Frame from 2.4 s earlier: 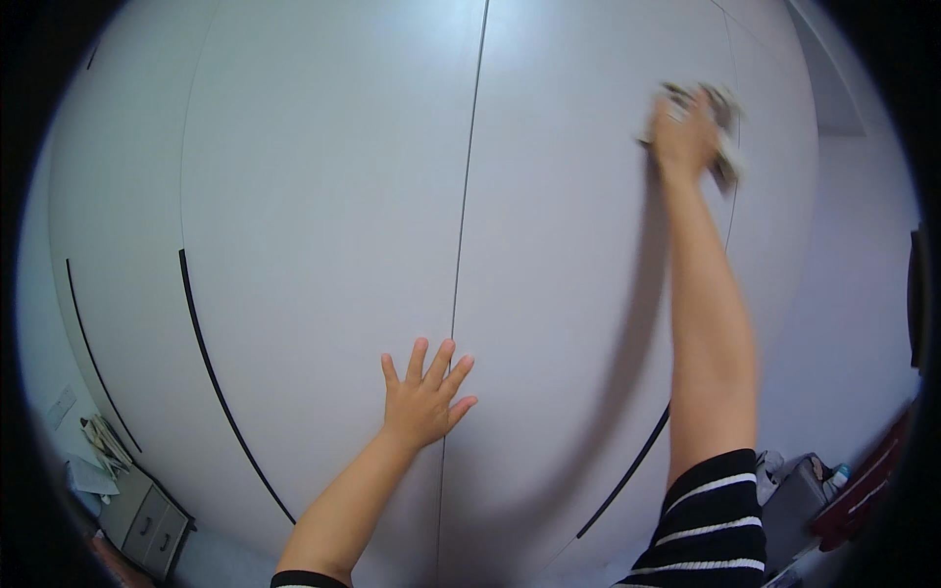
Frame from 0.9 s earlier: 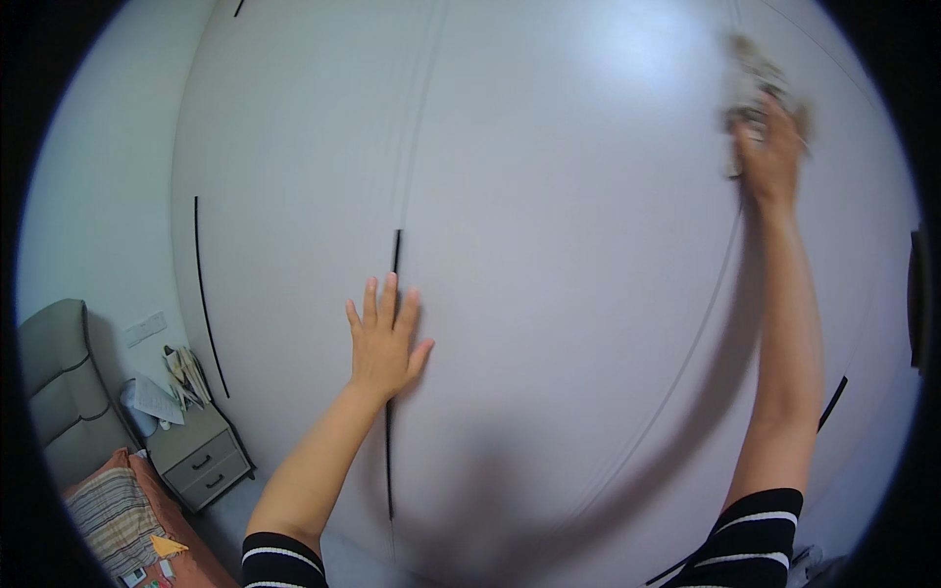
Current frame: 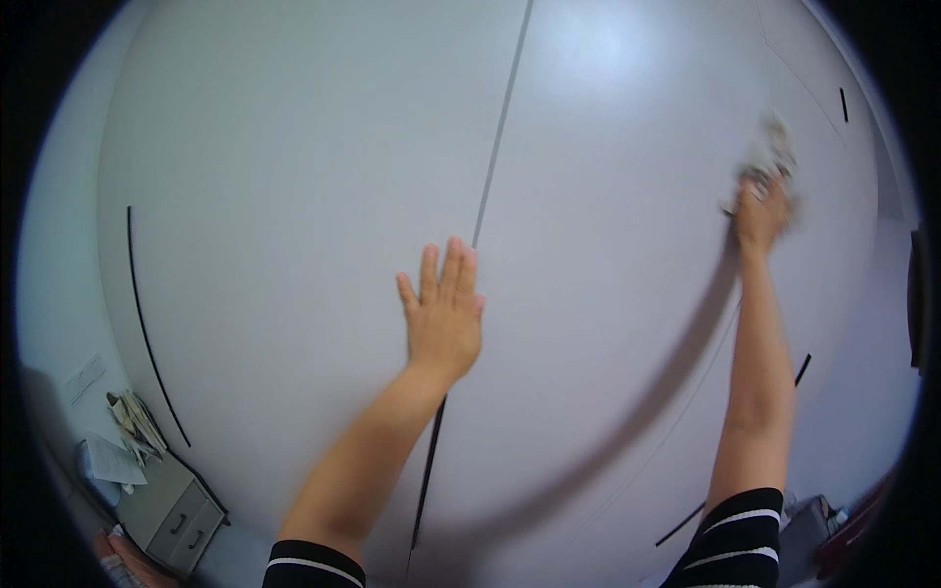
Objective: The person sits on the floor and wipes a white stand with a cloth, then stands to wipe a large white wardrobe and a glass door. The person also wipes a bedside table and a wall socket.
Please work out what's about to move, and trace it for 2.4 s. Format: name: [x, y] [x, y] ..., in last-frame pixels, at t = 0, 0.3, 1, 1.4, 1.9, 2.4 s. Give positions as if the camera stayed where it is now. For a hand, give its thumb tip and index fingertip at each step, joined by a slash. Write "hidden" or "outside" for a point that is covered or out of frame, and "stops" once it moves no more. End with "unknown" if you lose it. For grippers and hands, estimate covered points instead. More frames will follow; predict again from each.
off-white cleaning cloth: [767, 165] [809, 217] [684, 37] outside outside outside
left hand: [472, 301]/[467, 251] [479, 302]/[471, 252] [478, 304]/[468, 254] [485, 313]/[461, 257] [312, 298]/[273, 252] [278, 284]/[228, 247]
right hand: [746, 184]/[770, 177] [780, 183]/[804, 203] [664, 43]/[688, 27] [489, 15]/outside [529, 29]/outside [414, 17]/outside

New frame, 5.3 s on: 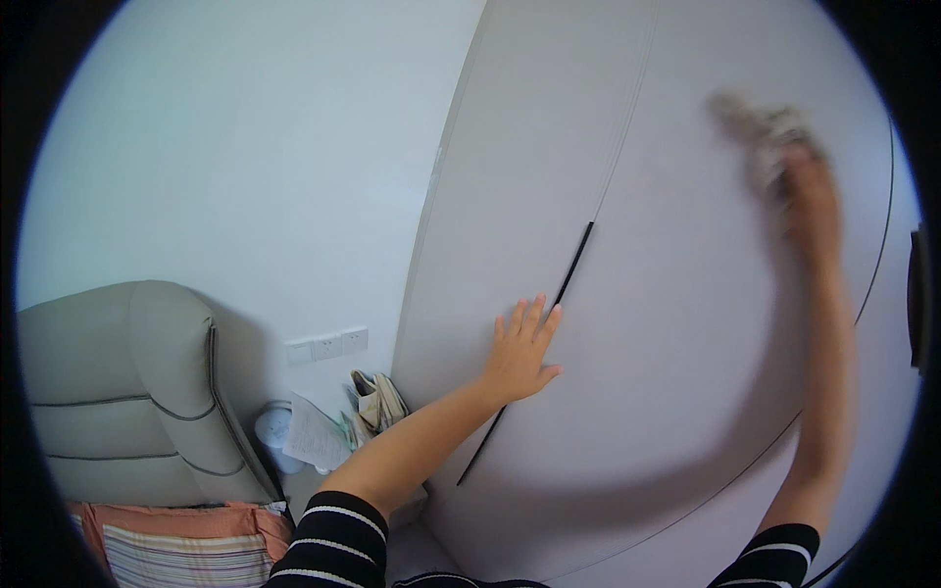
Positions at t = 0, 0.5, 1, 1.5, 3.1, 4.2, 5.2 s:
off-white cleaning cloth: [773, 140] [708, 115] [710, 29] [440, 269] [563, 63] [472, 323] [448, 377]
left hand: [559, 369]/[557, 309] [564, 380]/[555, 318] [535, 359]/[531, 305] [492, 390]/[498, 352] [434, 346]/[430, 306] [488, 440]/[499, 405] [407, 450]/[407, 438]
right hand: [793, 182]/[789, 155] [711, 152]/[689, 114] [724, 51]/[707, 17] [442, 300]/[436, 286] [520, 116]/[531, 104] [474, 346]/[470, 328] [461, 390]/[452, 378]

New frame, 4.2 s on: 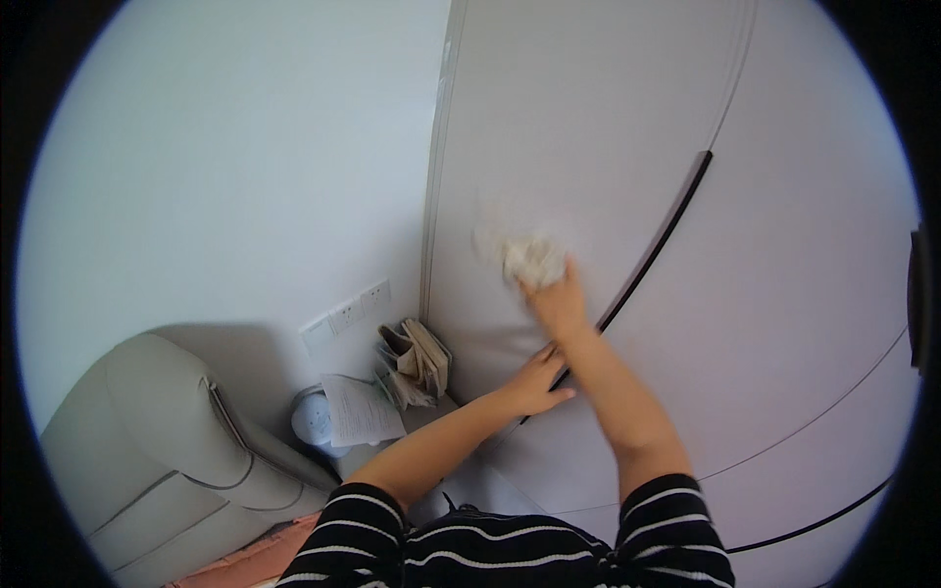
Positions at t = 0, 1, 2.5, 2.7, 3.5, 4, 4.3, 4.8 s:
off-white cleaning cloth: [529, 257] [497, 317] [534, 302] [554, 202] [445, 185] [337, 328] [383, 291] [392, 290]
left hand: [572, 395]/[575, 352] [477, 417]/[469, 399] [458, 417]/[450, 401] [451, 415]/[443, 399] [364, 368]/[332, 358] [324, 369]/[294, 371] [327, 375]/[299, 372] [330, 358]/[302, 348]
right hand: [536, 286]/[528, 264] [516, 330]/[502, 316] [534, 341]/[525, 330] [547, 249]/[533, 231] [443, 219]/[437, 200] [337, 345]/[346, 318] [374, 298]/[385, 286] [381, 307]/[384, 292]

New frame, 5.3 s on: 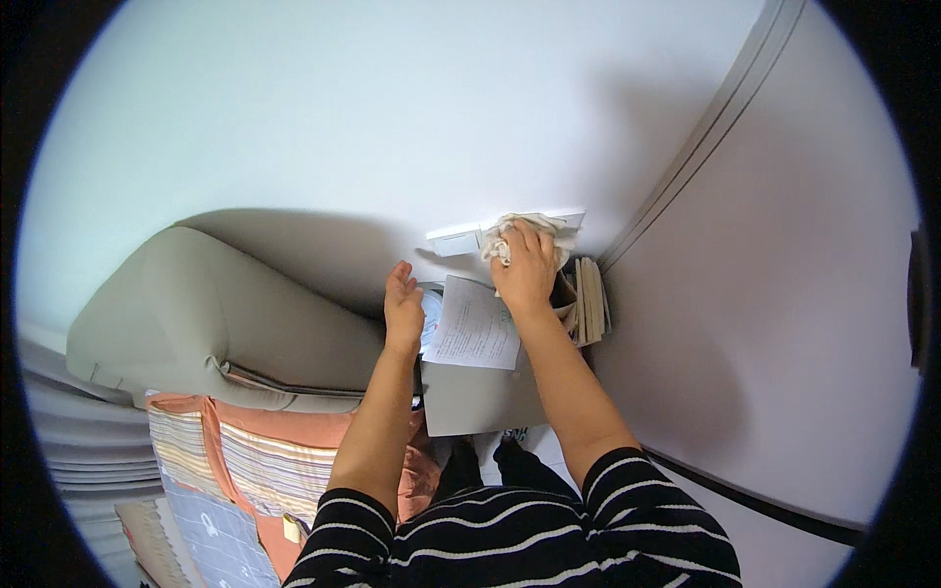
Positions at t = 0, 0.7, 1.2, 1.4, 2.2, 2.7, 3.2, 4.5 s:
off-white cleaning cloth: [522, 235] [458, 249] [478, 271] [513, 245] [551, 251] [575, 233] [531, 242] [531, 265]
left hand: [417, 292]/[401, 264] [418, 296]/[413, 277] [426, 291]/[418, 275] [427, 290]/[415, 269] [447, 279]/[421, 243] [449, 279]/[435, 253] [465, 279]/[452, 254] [469, 275]/[460, 249]
right hand: [487, 260]/[492, 236] [438, 280]/[437, 258] [481, 278]/[499, 264] [494, 264]/[520, 254] [543, 257]/[566, 258] [567, 241]/[596, 239] [518, 252]/[544, 235] [539, 259]/[559, 252]

